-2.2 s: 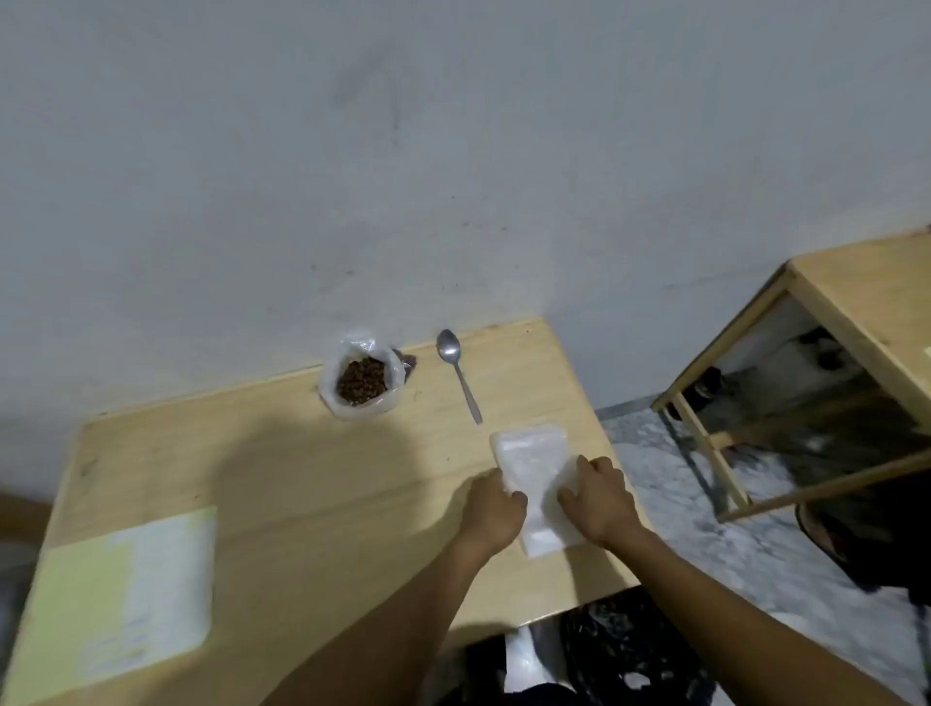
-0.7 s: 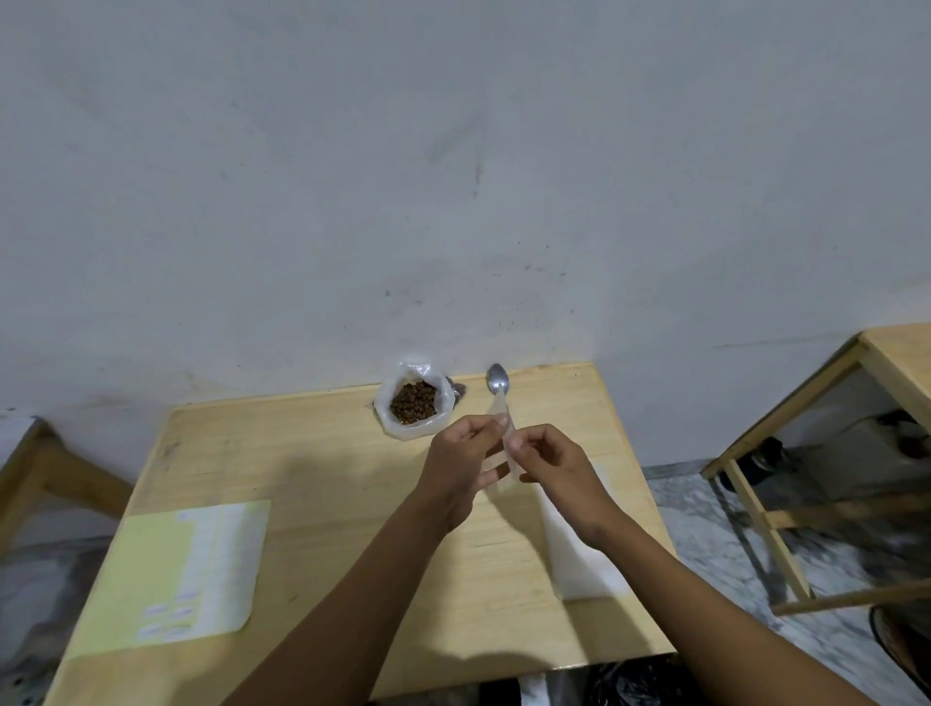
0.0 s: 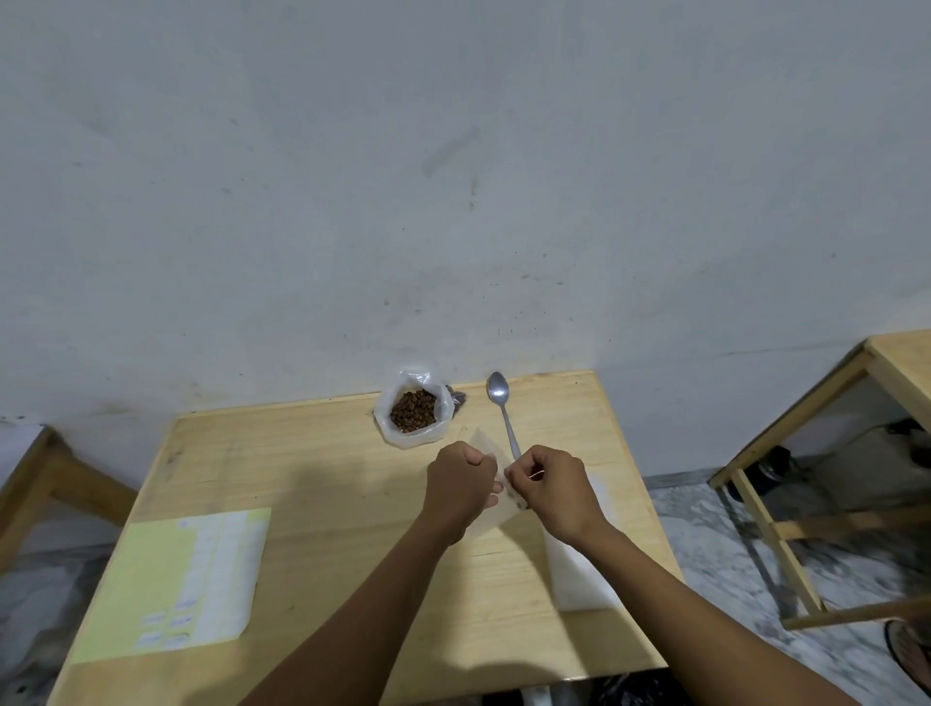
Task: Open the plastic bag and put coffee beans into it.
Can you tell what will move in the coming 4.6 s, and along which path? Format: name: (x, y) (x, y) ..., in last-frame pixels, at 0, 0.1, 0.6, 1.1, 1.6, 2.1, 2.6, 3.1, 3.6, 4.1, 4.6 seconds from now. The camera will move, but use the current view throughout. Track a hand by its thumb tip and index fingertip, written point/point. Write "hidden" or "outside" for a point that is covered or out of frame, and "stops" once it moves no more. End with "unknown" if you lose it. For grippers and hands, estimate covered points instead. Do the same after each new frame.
clear plastic zip bag: (489, 483) (488, 491) (497, 475) (463, 466) (376, 445) (344, 435) (346, 437) (341, 429) (348, 435) (362, 439) (366, 444)
metal spoon: (505, 412) (505, 412) (505, 412) (505, 412) (498, 403) (498, 402) (475, 373) (433, 378) (436, 411) (440, 386) (402, 392)
left hand: (488, 461)/(489, 470) (484, 475)/(486, 487) (489, 474)/(483, 452) (475, 501)/(441, 442) (388, 459)/(357, 420) (351, 447)/(330, 417) (354, 450)/(330, 416) (347, 443)/(324, 407) (355, 451)/(330, 416) (368, 464)/(344, 422) (373, 468)/(350, 424)
right hand: (512, 472)/(515, 484) (524, 469)/(529, 477) (530, 442)/(538, 450) (492, 449)/(499, 447) (507, 420)/(506, 434) (508, 409)/(511, 417) (497, 353)/(498, 350) (448, 372)/(437, 367) (454, 408)/(446, 408) (470, 381)/(459, 375) (423, 385)/(410, 380)

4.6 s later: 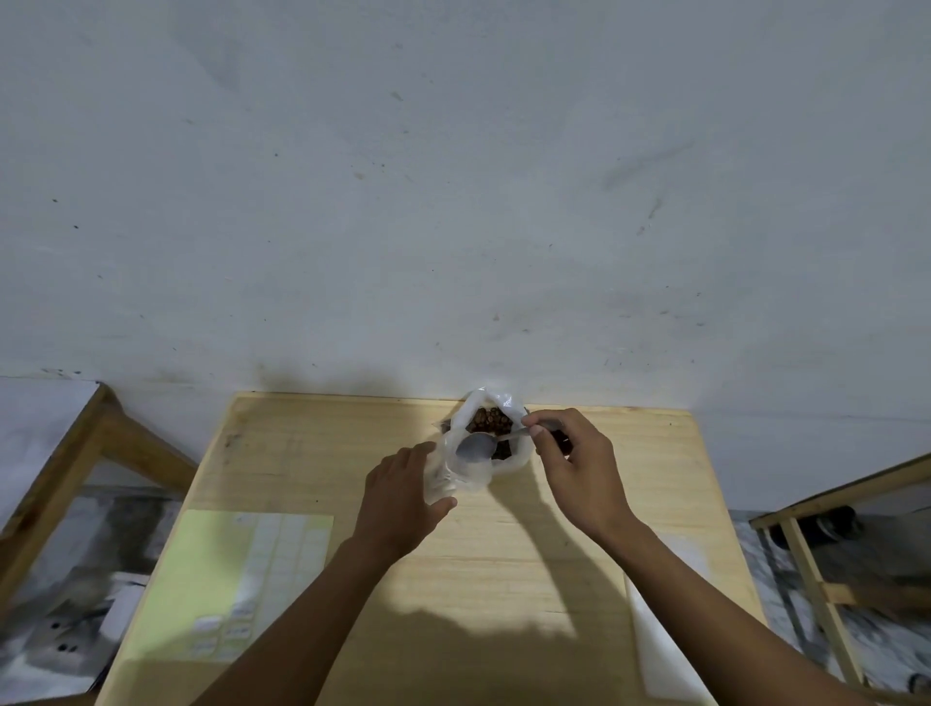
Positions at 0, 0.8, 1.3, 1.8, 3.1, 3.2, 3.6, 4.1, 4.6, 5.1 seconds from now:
clear plastic zip bag: (451, 472) (437, 467) (439, 464) (450, 471) (422, 485) (424, 484) (449, 475) (477, 477) (489, 475) (487, 475)
metal spoon: (515, 435) (519, 422) (522, 444) (543, 442) (532, 512) (528, 515) (525, 522) (540, 522) stops
left hand: (457, 502)/(434, 446) (441, 495)/(417, 446) (445, 490)/(421, 442) (455, 504)/(431, 451) (435, 514)/(407, 463) (436, 516)/(409, 463) (459, 511)/(432, 454) (438, 466)/(442, 431) (455, 440)/(455, 440) (471, 429)/(471, 437)
right hand: (539, 429)/(525, 422) (538, 429)/(528, 420) (542, 455)/(534, 444) (576, 447)/(566, 438) (574, 506)/(559, 503) (570, 511)/(558, 506) (550, 485)/(551, 482) (512, 437)/(500, 446) (522, 428)/(524, 443) (490, 434)/(496, 435)

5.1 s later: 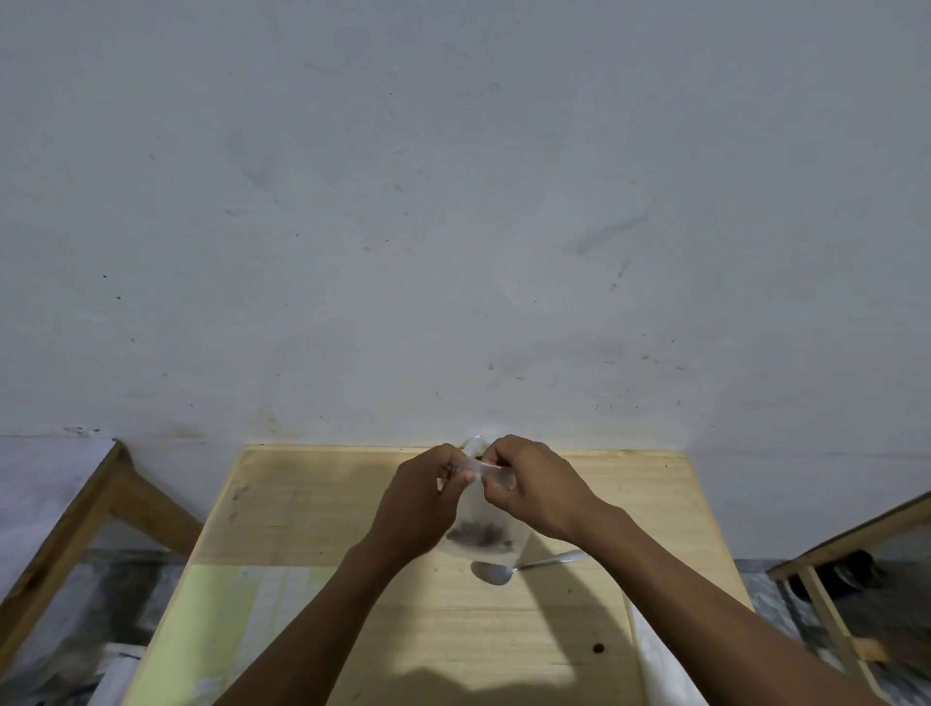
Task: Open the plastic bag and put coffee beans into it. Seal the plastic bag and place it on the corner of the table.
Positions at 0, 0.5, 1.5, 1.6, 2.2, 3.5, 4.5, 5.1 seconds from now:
clear plastic zip bag: (484, 514) (466, 502) (470, 570) (463, 600) (390, 661) (398, 662) stops
clear plastic zip bag: hidden hidden hidden hidden hidden (683, 655) (525, 504) (505, 499)
left hand: (468, 471)/(469, 479) (443, 462)/(439, 472) (437, 583)/(424, 547) (428, 625)/(415, 579) (357, 693)/(346, 630) (666, 674)/(643, 635) (510, 459)/(513, 472) (499, 483)/(506, 487)
right hand: (486, 475)/(492, 476) (493, 464)/(496, 460) (497, 554)/(500, 510) (491, 585)/(494, 540) (410, 677)/(429, 590) (721, 689)/(740, 666) (515, 528)/(515, 483) (515, 503)/(509, 505)

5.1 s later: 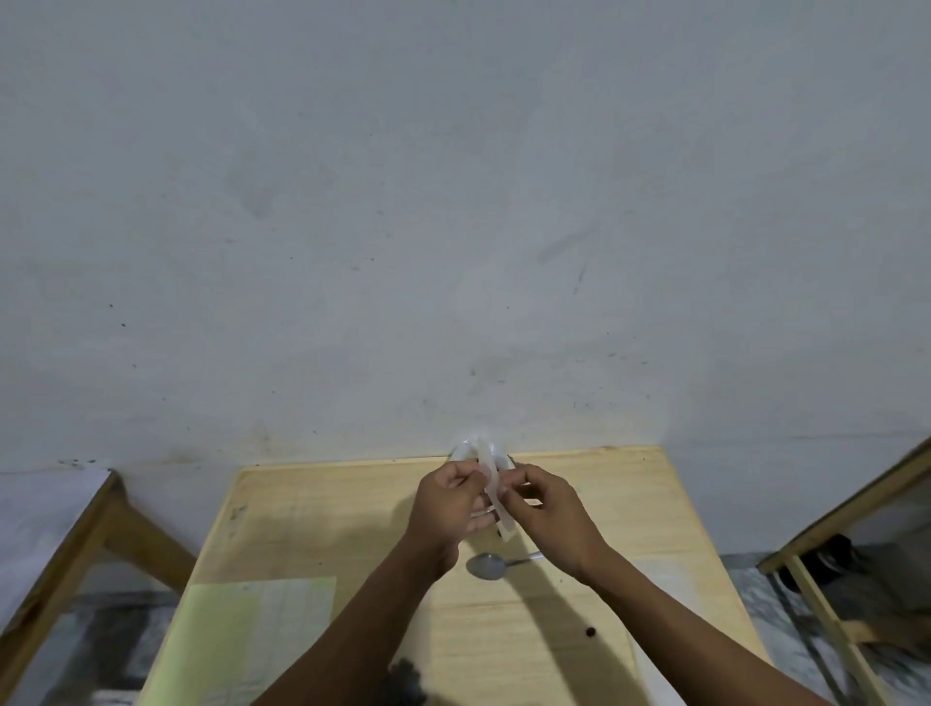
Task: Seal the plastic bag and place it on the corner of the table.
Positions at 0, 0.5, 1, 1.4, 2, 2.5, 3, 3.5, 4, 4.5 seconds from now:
clear plastic zip bag: (492, 488) (488, 493) (490, 497) (494, 503) (475, 480) (416, 501) (421, 499) (408, 498) (408, 501) (417, 514)
metal spoon: (518, 560) (518, 560) (518, 560) (518, 560) (518, 560) (516, 558) (512, 561) (502, 494) (500, 445) (499, 479)
left hand: (486, 473)/(493, 476) (481, 497)/(485, 497) (480, 490)/(460, 440) (494, 493)/(485, 466) (474, 513)/(455, 464) (421, 532)/(392, 486) (431, 526)/(401, 484) (416, 531)/(387, 491) (415, 532)/(388, 497) (423, 547)/(399, 508)
right hand: (501, 490)/(496, 492) (510, 495)/(515, 505) (518, 465)/(531, 476) (525, 470)/(540, 477) (521, 458)/(524, 472) (538, 542)/(538, 544) (530, 554)/(529, 556) (537, 513)/(519, 505) (526, 438)/(515, 432) (527, 474)/(516, 475)

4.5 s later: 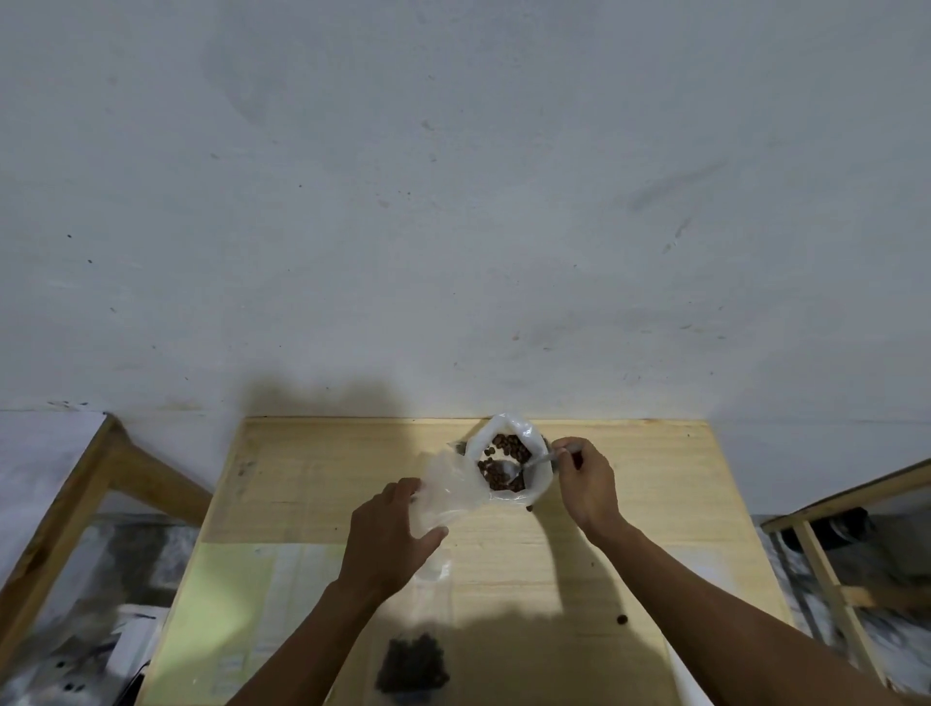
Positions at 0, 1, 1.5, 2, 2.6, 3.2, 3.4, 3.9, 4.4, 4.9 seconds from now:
clear plastic zip bag: (444, 492) (488, 484) (476, 493) (499, 515) (514, 516) (497, 508) (488, 494) (491, 496) (461, 487) (476, 494)
metal spoon: (537, 460) (573, 450) (572, 439) (564, 441) (533, 468) (576, 460) (586, 460) (577, 473) (584, 504) (559, 546)
left hand: (450, 528)/(423, 483) (483, 514)/(457, 461) (472, 527)/(448, 476) (494, 547)/(484, 492) (503, 545)/(498, 487) (493, 533)/(480, 479) (488, 523)/(466, 472) (490, 524)/(474, 475) (465, 519)/(439, 475) (480, 529)/(454, 479)
right hand: (565, 453)/(553, 452) (614, 440)/(601, 437) (611, 434)/(599, 428) (578, 449)/(568, 433) (548, 476)/(535, 466) (616, 466)/(602, 459) (629, 463)/(616, 456) (622, 475)/(606, 468) (634, 505)/(617, 499) (600, 541)/(605, 530)

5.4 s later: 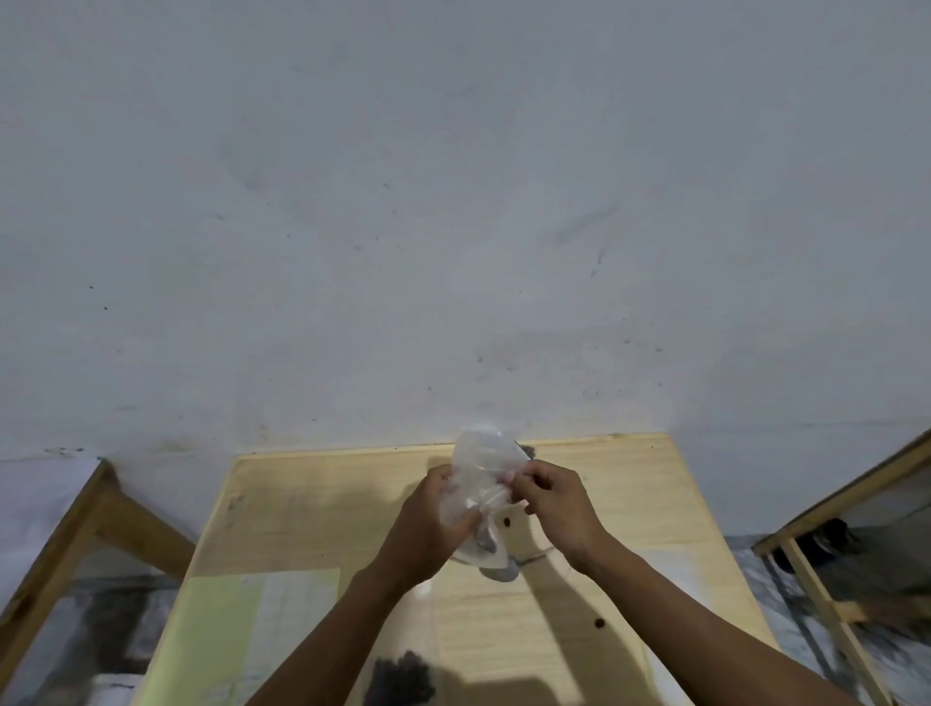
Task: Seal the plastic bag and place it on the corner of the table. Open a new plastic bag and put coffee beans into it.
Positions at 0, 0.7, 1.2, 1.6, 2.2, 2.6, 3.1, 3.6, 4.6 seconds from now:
clear plastic zip bag: (482, 496) (472, 513) (457, 505) (442, 499) (421, 518) (378, 591) (361, 666) (358, 664) (446, 648)
left hand: (482, 508)/(462, 473) (449, 467)/(442, 471) (452, 454)/(451, 458) (451, 448)/(445, 462) (415, 454)/(409, 471) (376, 494)/(379, 508) (376, 653)/(354, 612) (378, 656)/(349, 620) (630, 639)/(614, 615)
right hand: (506, 476)/(511, 496) (512, 447)/(523, 469) (483, 450)/(490, 446) (469, 451)/(475, 450) (463, 460)/(488, 459) (450, 521)/(451, 521) (431, 649)/(432, 557) (415, 663)/(431, 597) (712, 635)/(726, 603)

